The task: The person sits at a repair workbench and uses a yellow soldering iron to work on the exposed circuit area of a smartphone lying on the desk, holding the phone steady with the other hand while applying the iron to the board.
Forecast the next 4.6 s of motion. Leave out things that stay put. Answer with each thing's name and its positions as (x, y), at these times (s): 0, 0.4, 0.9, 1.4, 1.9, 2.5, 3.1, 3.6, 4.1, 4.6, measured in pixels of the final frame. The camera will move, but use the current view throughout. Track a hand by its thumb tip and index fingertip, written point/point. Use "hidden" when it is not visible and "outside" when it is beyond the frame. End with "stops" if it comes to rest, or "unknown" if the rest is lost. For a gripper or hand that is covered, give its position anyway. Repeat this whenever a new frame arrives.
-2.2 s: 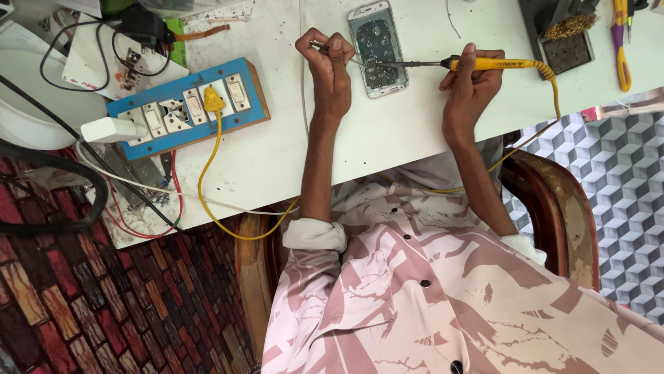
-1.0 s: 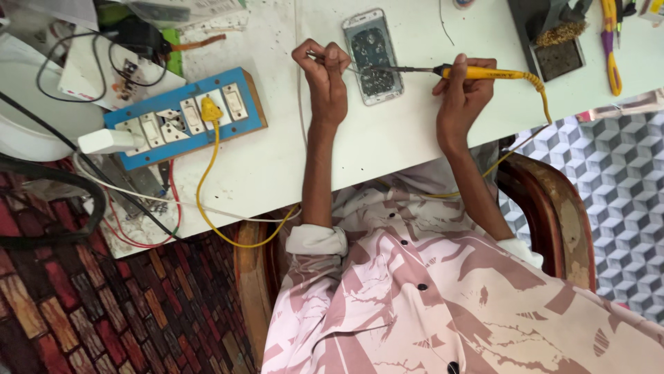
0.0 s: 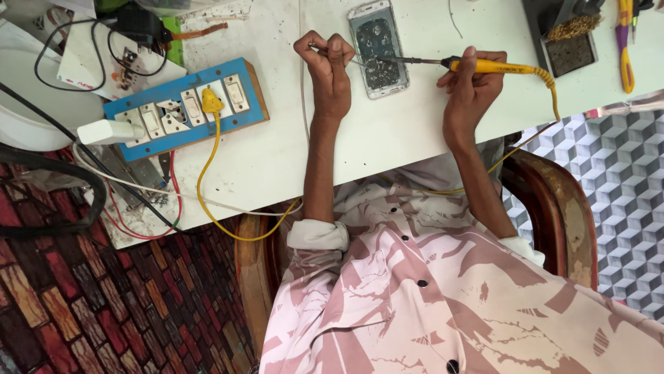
yellow soldering iron: (459, 64) (459, 67) (458, 62) (458, 60) (466, 50) (463, 55) (468, 51) (463, 47) stops
left hand: (335, 42)/(328, 46) (333, 40)/(326, 44) (333, 38)/(326, 44) (333, 38)/(326, 44) (332, 36)/(324, 42) (331, 36)/(324, 41) (334, 35)/(325, 31) (334, 31)/(324, 26) (334, 34)/(327, 29) (335, 35)/(331, 33)
right hand: (473, 51)/(469, 62) (473, 50)/(471, 63) (472, 47)/(469, 60) (472, 44)/(467, 57) (482, 39)/(476, 49) (478, 45)/(474, 54) (488, 42)/(479, 49) (479, 42)/(473, 47) (482, 39)/(477, 46) (479, 37)/(476, 38)

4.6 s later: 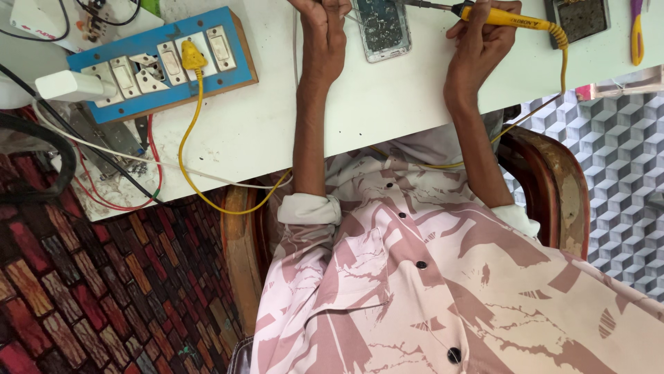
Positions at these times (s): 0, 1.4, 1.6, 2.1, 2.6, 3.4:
yellow soldering iron: (469, 12) (477, 22) (483, 25) (461, 23) (458, 31) (459, 33)
metal tweezers: (333, 7) (342, 18) (349, 21) (344, 19) stops
right hand: (483, 3)/(479, 5) (488, 12)/(478, 24) (489, 13)/(478, 24) (476, 14)/(469, 33) (477, 16)/(471, 26) (476, 24)/(471, 29)

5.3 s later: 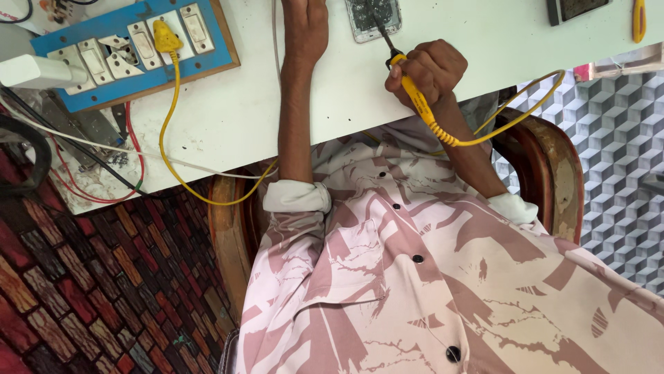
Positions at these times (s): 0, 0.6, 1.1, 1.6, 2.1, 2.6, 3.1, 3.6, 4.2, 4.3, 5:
yellow soldering iron: (403, 73) (419, 54) (471, 21) (452, 26) (448, 33) (450, 27) (450, 28) (458, 22) (462, 18) (462, 19) (463, 10)
metal tweezers: hidden hidden outside outside outside outside (329, 11) outside outside outside outside
right hand: (396, 57)/(410, 67) (412, 47)/(420, 51) (500, 11)/(492, 12) (470, 13)/(468, 20) (465, 20)/(466, 27) (469, 13)/(466, 24) (471, 12)/(467, 26) (481, 7)/(474, 21) (488, 1)/(479, 15) (488, 1)/(480, 14) outside/(478, 7)

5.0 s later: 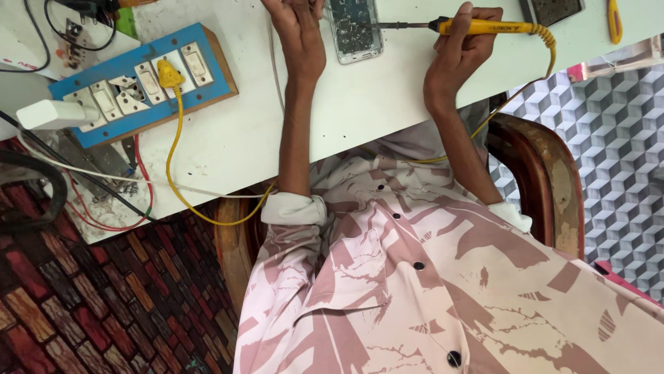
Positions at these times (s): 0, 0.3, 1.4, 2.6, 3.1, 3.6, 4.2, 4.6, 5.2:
yellow soldering iron: (447, 26) (447, 24) (449, 17) (444, 8) (445, 11) (441, 11) (444, 16) (446, 19) (441, 21)
left hand: outside outside (312, 8)/outside (312, 5)/outside (309, 3)/outside (305, 3)/outside (305, 9)/outside stops
right hand: (470, 12)/(461, 22) (470, 12)/(460, 22) (469, 11)/(462, 17) outside/(451, 7) (464, 3)/(454, 10) (456, 9)/(450, 5) (461, 10)/(450, 19) (464, 13)/(460, 7) (460, 14)/(454, 7)

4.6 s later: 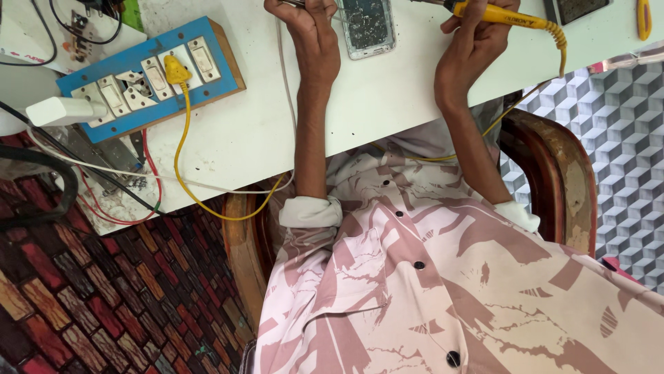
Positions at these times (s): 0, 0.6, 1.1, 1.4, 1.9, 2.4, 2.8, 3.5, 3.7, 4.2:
left hand: outside outside outside (322, 2)/outside (324, 1)/(315, 0) outside (330, 0)/outside stops

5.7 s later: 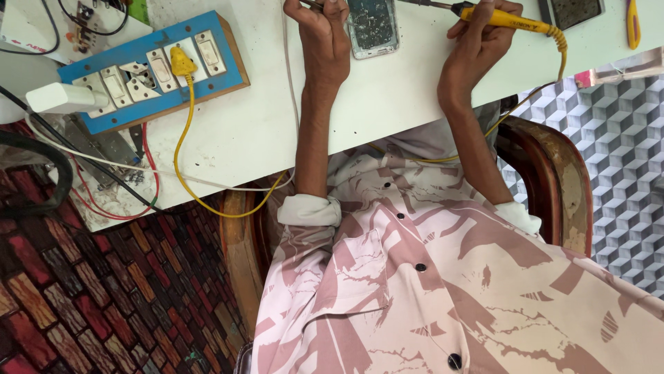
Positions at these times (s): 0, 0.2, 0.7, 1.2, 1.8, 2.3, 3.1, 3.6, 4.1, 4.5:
yellow soldering iron: (469, 12) (468, 11) (472, 10) (473, 14) (481, 8) (488, 7) hidden hidden hidden (651, 5)
metal tweezers: (329, 8) (332, 8) (332, 9) (329, 14) (325, 17) (325, 14) (318, 10) (316, 10) (320, 11) (327, 10)
right hand: (488, 4)/(480, 10) (487, 2)/(480, 10) (492, 4)/(482, 10) (493, 7)/(482, 12) (478, 10)/(489, 3) (490, 8)/(489, 12) outside outside/(647, 24) outside outside

